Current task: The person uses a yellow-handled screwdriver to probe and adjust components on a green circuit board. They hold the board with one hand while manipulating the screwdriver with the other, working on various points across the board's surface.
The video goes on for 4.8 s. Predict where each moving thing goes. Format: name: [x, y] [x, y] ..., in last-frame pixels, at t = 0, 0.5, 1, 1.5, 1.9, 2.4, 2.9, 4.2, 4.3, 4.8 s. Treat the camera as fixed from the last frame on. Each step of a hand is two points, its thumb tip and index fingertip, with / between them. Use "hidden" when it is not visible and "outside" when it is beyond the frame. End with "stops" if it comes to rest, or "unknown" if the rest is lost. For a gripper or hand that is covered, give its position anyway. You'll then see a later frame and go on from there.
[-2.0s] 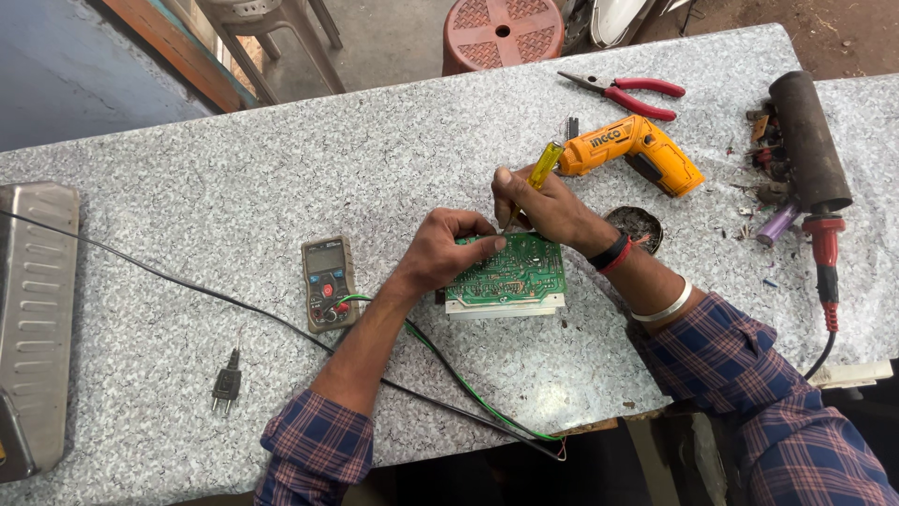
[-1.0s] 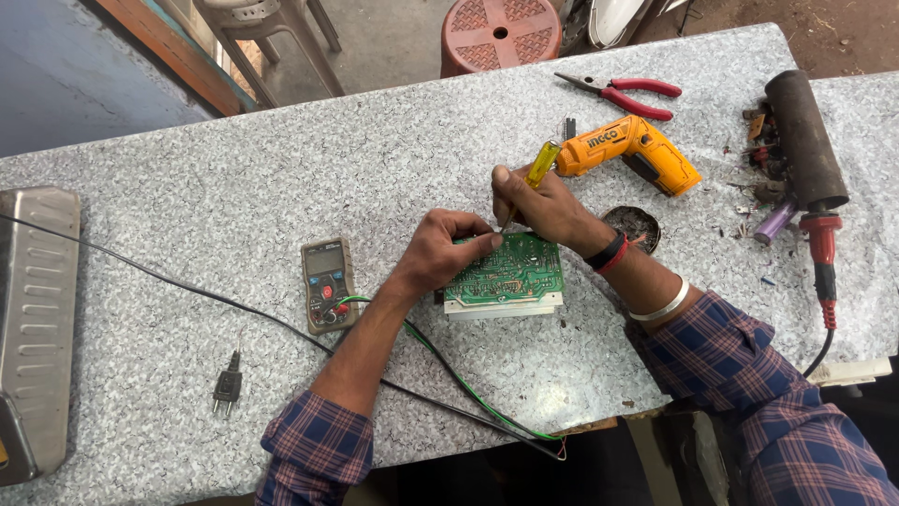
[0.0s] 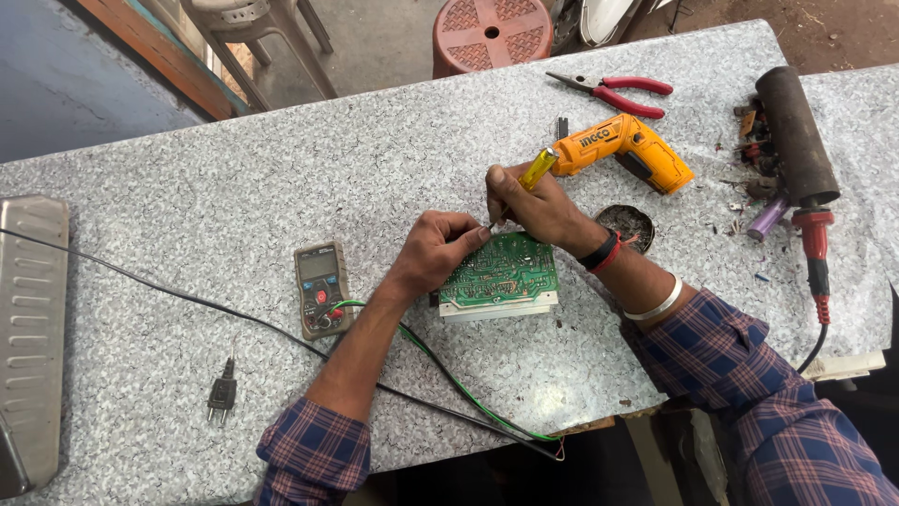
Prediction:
green circuit board: [499, 273] [497, 273] [499, 273] [485, 247] [483, 247] [471, 239] [476, 268] [471, 249] [463, 251] [452, 247]
yellow-handled screwdriver: [525, 184] [524, 184] [522, 184] [514, 186] [515, 191] [512, 183] [508, 192] [544, 157] [536, 163] [513, 172]
left hand: [489, 235]/[484, 250] [487, 239]/[482, 248] [484, 228]/[471, 250] [416, 182]/[442, 167] [375, 176]/[431, 174] [444, 198]/[448, 192] [454, 208]/[461, 216] [430, 189]/[450, 198] [421, 185]/[451, 196] [386, 181]/[440, 195]
right hand: [498, 168]/[499, 215] [498, 169]/[496, 212] [490, 169]/[489, 211] [475, 179]/[467, 187] [469, 202]/[468, 208] [473, 195]/[473, 204] [464, 204]/[475, 213] [526, 120]/[494, 171] [498, 151]/[492, 174] [473, 190]/[468, 187]

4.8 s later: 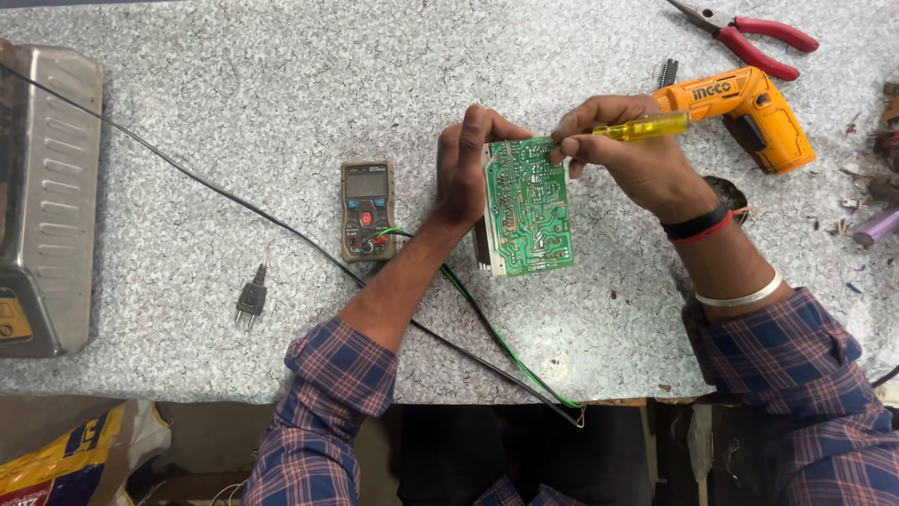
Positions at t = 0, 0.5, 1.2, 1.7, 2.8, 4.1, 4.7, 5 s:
green circuit board: [527, 207] [526, 201] [535, 185] [534, 182] [535, 178] [532, 185] stops
yellow-handled screwdriver: [622, 131] [593, 141] [594, 147] [599, 149] [600, 149] [590, 155] stops
left hand: [470, 114]/[521, 142] [467, 105]/[519, 140] [465, 98]/[526, 131] [464, 95]/[523, 126] [461, 89]/[523, 123] [457, 95]/[518, 129] [464, 97]/[522, 131] [465, 95]/[521, 129]
right hand: [568, 144]/[561, 139] [572, 135]/[543, 145] [581, 130]/[552, 140] [586, 129]/[558, 143] [586, 127]/[559, 147] [579, 138]/[548, 144] [583, 141]/[553, 150] [578, 139]/[551, 153]

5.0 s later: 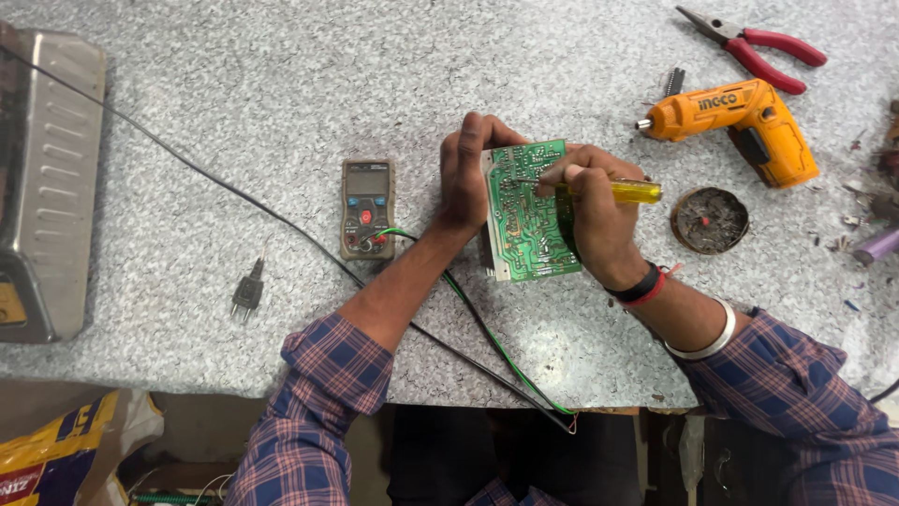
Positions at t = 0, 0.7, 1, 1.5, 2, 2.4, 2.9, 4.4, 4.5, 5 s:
yellow-handled screwdriver: [591, 188] [590, 188] [590, 186] [593, 190] [596, 170] [590, 171] [581, 176] stops
right hand: [577, 167]/[549, 179] [576, 164]/[550, 181] [579, 167]/[550, 175] [578, 171]/[555, 184] [587, 133]/[546, 165] [580, 133]/[536, 164] [561, 142]/[528, 172] [557, 142]/[521, 166] [555, 143]/[525, 175] [556, 144]/[522, 168]

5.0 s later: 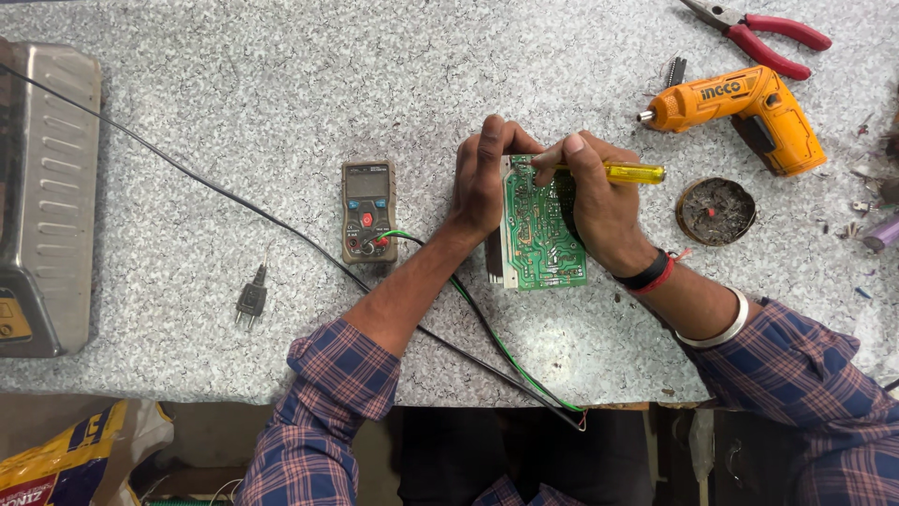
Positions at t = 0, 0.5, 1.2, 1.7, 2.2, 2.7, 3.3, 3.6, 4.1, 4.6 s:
green circuit board: [541, 222] [543, 224] [542, 223] [545, 224] [541, 222] [545, 230] [549, 242] stops
yellow-handled screwdriver: [596, 170] [599, 171] [595, 169] [600, 170] [594, 169] [599, 176] [602, 184] [603, 185] stops
left hand: [488, 123]/[537, 163] [490, 122]/[539, 162] [489, 122]/[534, 162] [489, 122]/[542, 162] [486, 122]/[536, 162] [492, 127]/[542, 166] [492, 138]/[539, 181] [493, 137]/[539, 179] [493, 141]/[543, 181] [492, 146]/[543, 186]
right hand: [575, 137]/[539, 163] [577, 137]/[546, 172] [573, 135]/[540, 163] [575, 136]/[546, 171] [572, 135]/[540, 163] [575, 144]/[545, 177] [580, 153]/[544, 178] [582, 152]/[547, 181] [582, 155]/[549, 183] [579, 161]/[550, 189]

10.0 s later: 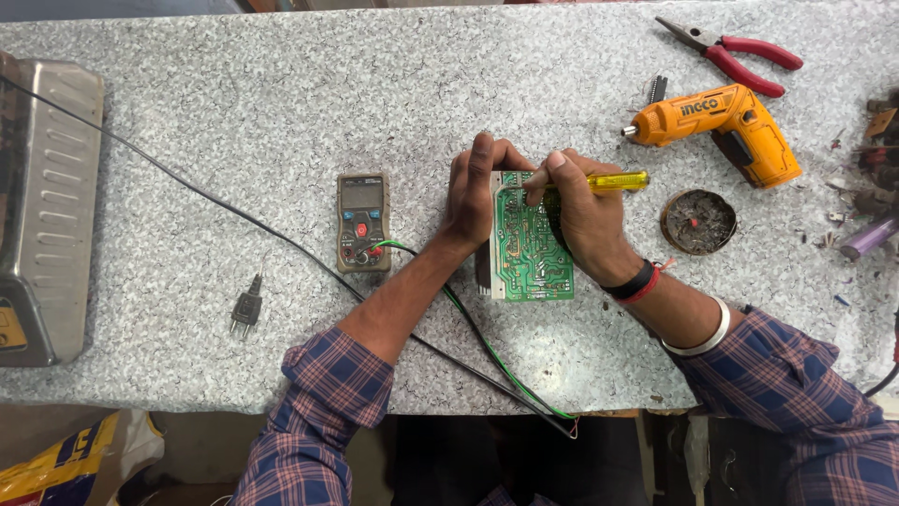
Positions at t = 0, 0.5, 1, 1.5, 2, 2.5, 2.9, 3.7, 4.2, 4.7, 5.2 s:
green circuit board: [530, 236] [529, 236] [524, 234] [525, 237] [525, 236] [524, 235] [525, 237] [530, 224] [534, 218] [529, 229] [542, 194]
yellow-handled screwdriver: [582, 184] [577, 184] [576, 181] [574, 183] [577, 183] [576, 183] [577, 186] [621, 152] [623, 146] [584, 161] [624, 151]
left hand: [479, 139]/[529, 178] [473, 140]/[522, 182] [472, 139]/[520, 178] [474, 140]/[523, 179] [472, 139]/[521, 178] [473, 138]/[522, 176] [474, 141]/[525, 179] [490, 164]/[516, 168] [504, 152]/[518, 161] [524, 151]/[525, 162] [544, 192]/[527, 121]
right hand: [557, 153]/[531, 190] [555, 150]/[527, 181] [557, 150]/[526, 179] [554, 154]/[524, 179] [557, 152]/[526, 180] [555, 153]/[525, 181] [552, 156]/[529, 192] [594, 133]/[573, 145] [596, 127]/[578, 141] [545, 148]/[536, 148] [584, 133]/[588, 125]

